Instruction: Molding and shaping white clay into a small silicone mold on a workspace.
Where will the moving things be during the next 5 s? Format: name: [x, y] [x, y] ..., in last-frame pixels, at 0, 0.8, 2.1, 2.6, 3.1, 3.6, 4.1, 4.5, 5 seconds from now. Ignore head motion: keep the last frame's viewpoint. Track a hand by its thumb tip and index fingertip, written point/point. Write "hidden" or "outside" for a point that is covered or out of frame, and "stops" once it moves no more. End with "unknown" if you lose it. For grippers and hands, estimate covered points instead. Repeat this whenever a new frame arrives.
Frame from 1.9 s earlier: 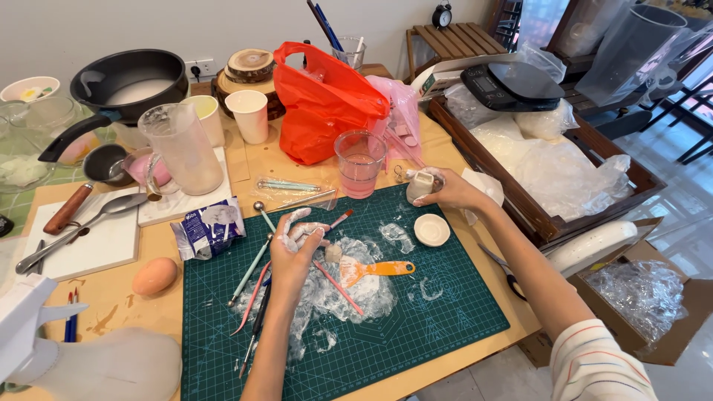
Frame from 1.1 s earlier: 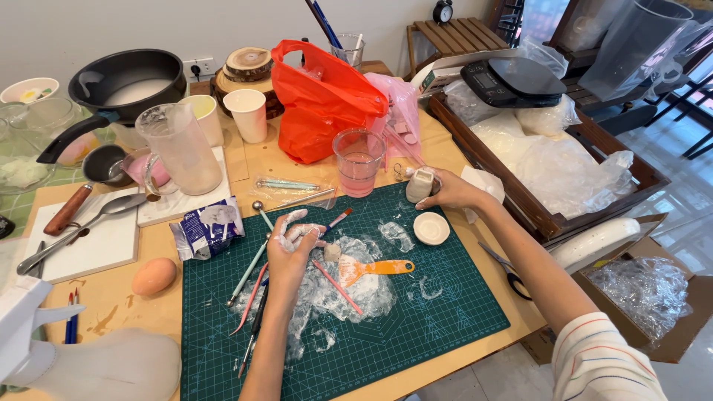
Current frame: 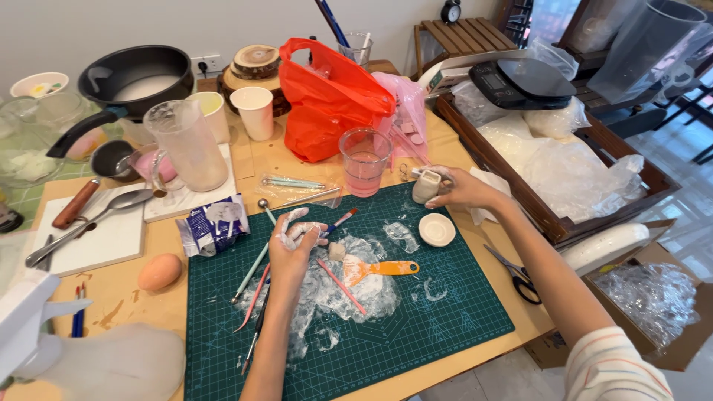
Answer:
blue and silver foil clay packet: [214, 225] [204, 233] [280, 196] [268, 237] [281, 205] [284, 209] [269, 218] [257, 221] [284, 197]
left hand: [316, 228]/[307, 210] [168, 237]/[142, 221] [314, 257]/[319, 236] [224, 229]/[199, 217] [231, 237]/[221, 237] [276, 236]/[283, 211] [259, 229]/[261, 220] [240, 233]/[245, 225] [227, 269]/[138, 272]
right hand: [428, 206]/[419, 175] [363, 236]/[357, 233] [309, 220]/[301, 209] [289, 250]/[284, 222] [319, 210]/[313, 197] [303, 221]/[307, 201] [300, 225]/[300, 209] [281, 271]/[280, 266] [300, 244]/[291, 235]

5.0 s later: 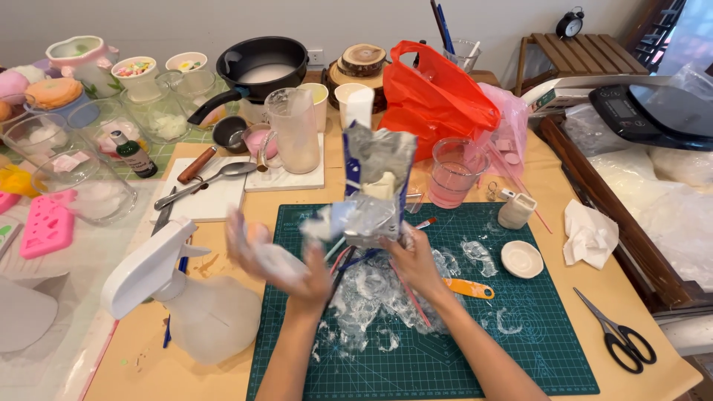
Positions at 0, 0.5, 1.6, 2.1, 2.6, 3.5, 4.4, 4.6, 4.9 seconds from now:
blue and silver foil clay packet: [373, 189] [362, 219] [382, 264] [417, 210] [420, 204] [391, 202] [367, 249] [347, 238] [346, 227]
white clay block: [380, 187] [378, 217] hidden hidden hidden [404, 199] hidden hidden hidden
left hand: [328, 244]/[260, 228] [344, 229]/[354, 207] [370, 250]/[376, 222] [373, 257]/[361, 214] [376, 267]/[374, 237] [352, 254]/[348, 226] [359, 213]/[351, 150] [336, 210]/[329, 173] [339, 210]/[321, 174]
right hand: [380, 237]/[374, 227] [376, 258]/[372, 233] [395, 255]/[392, 244] [412, 236]/[408, 222] [396, 239]/[388, 234] [388, 249]/[384, 231] [382, 218]/[375, 212] [374, 216]/[358, 203] [367, 201]/[358, 198]

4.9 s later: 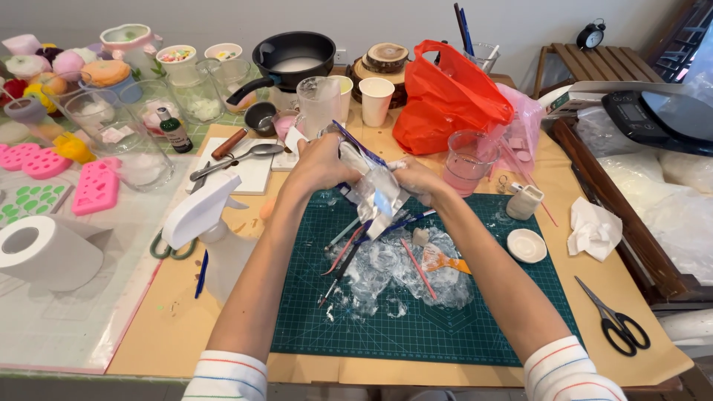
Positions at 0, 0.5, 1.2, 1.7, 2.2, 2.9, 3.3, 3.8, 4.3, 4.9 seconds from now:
blue and silver foil clay packet: [371, 184] [390, 179] [381, 187] [358, 184] [357, 159] [339, 137] stops
white clay block: hidden hidden [331, 168] [315, 141] [316, 150] [324, 170] [341, 182] [379, 215] [389, 231] [391, 252]
orange plastic scraper: [447, 262] [447, 262] [447, 262] [447, 262] [447, 262] [447, 262] [447, 262] [453, 248] [486, 222] [429, 198]
blue paintbrush: [401, 224] [401, 224] [401, 224] [401, 224] [401, 224] [342, 203] [366, 188] stops
mint small-ball sculpting tool: [342, 233] [342, 233] [342, 233] [342, 233] [342, 233] [337, 204] stops
black sculpting tool: [345, 263] [345, 263] [345, 263] [345, 263] [345, 263] [336, 244] [337, 216] stops
curved pink sculpting tool: [342, 251] [342, 251] [342, 251] [342, 251] [342, 251] [332, 231] [333, 201] stops
left hand: [360, 183]/[345, 150] [375, 175]/[358, 135] [350, 172]/[319, 151] [304, 137]/[289, 133] [305, 149]/[290, 141] [316, 168]/[298, 163] [336, 178]/[317, 168] [386, 210]/[368, 196] [394, 223]/[381, 207] [401, 238]/[393, 221]
right hand: [385, 181]/[376, 179] [412, 164]/[401, 167] [387, 179]/[388, 181] [378, 181]/[370, 175] [383, 176]/[391, 166] [352, 222]/[353, 211] [382, 197]/[381, 186] [470, 271]/[474, 254] [495, 236]/[491, 214] [454, 183]/[440, 201]

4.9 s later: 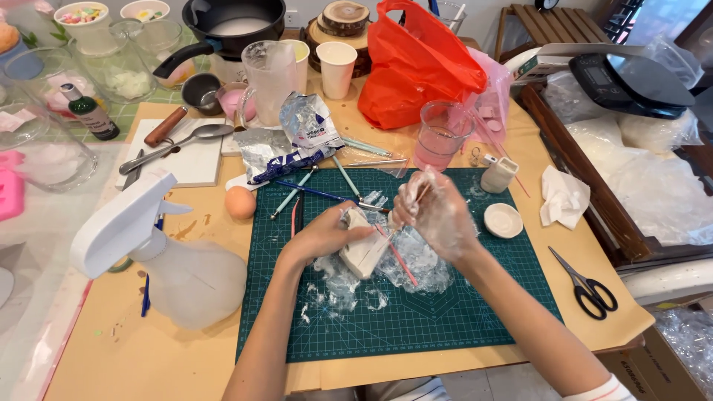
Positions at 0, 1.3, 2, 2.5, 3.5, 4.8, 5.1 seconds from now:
orange plastic scraper: [410, 206] [372, 238] [368, 245] [369, 244] [370, 238] [370, 240] [375, 236]
left hand: [373, 233]/[363, 212] [359, 223]/[346, 217] [359, 224]/[347, 220] [358, 224]/[346, 221] [357, 224]/[346, 221] [356, 221]/[343, 216] [357, 222]/[341, 214]
right hand: [431, 174]/[416, 195] [368, 202]/[389, 230] [371, 206]/[386, 234] [383, 199]/[398, 225] [385, 182]/[399, 206] [381, 192]/[394, 213] [405, 178]/[414, 204]

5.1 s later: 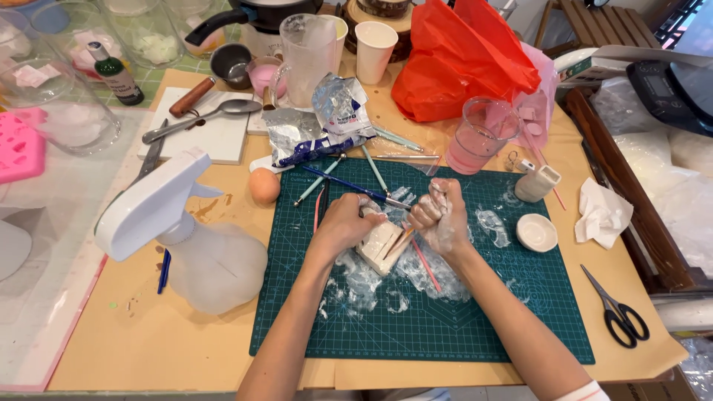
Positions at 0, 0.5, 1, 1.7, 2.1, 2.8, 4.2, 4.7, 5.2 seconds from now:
orange plastic scraper: [401, 236] [401, 236] [398, 244] [395, 254] [403, 244] [417, 240] [409, 250] [437, 235] [409, 239]
right hand: [439, 180]/[446, 208] [409, 197]/[415, 231] [383, 223]/[392, 247] [369, 256]/[394, 269] [406, 210]/[420, 230] [455, 186]/[467, 212] [423, 218]/[436, 236] [478, 187]/[489, 215] [438, 197]/[451, 224]

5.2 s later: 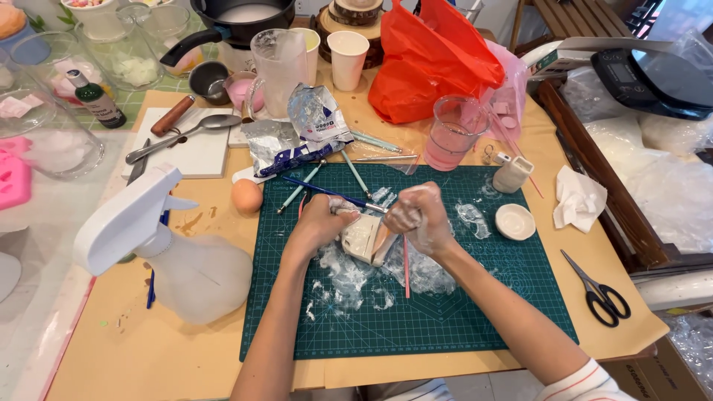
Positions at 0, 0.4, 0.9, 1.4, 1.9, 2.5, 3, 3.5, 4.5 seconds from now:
orange plastic scraper: [385, 235] [381, 255] [398, 238] [416, 209] [454, 232] [452, 244] [452, 245] [426, 255] [439, 236]
straight pink sculpting stick: [407, 268] [407, 268] [407, 268] [407, 268] [411, 279] hidden hidden [328, 211] [285, 223]
white clay slice: [381, 250] [378, 261] [394, 241] [411, 217] [450, 239] [445, 252] [447, 250] [419, 264] [406, 266]
left hand: [357, 214]/[351, 214] [357, 214]/[349, 212] [355, 217]/[349, 214] [360, 220]/[344, 204] [406, 235]/[408, 220] [415, 244]/[409, 214] [413, 267]/[420, 241] [329, 230]/[318, 198] [423, 258]/[407, 211]
right hand: [411, 191]/[426, 217] [385, 225]/[403, 241] [414, 196]/[432, 212] [466, 148]/[471, 181] [485, 178]/[499, 206] [482, 194]/[497, 222] [484, 193]/[495, 223] [465, 199]/[475, 228] [492, 182]/[499, 213]

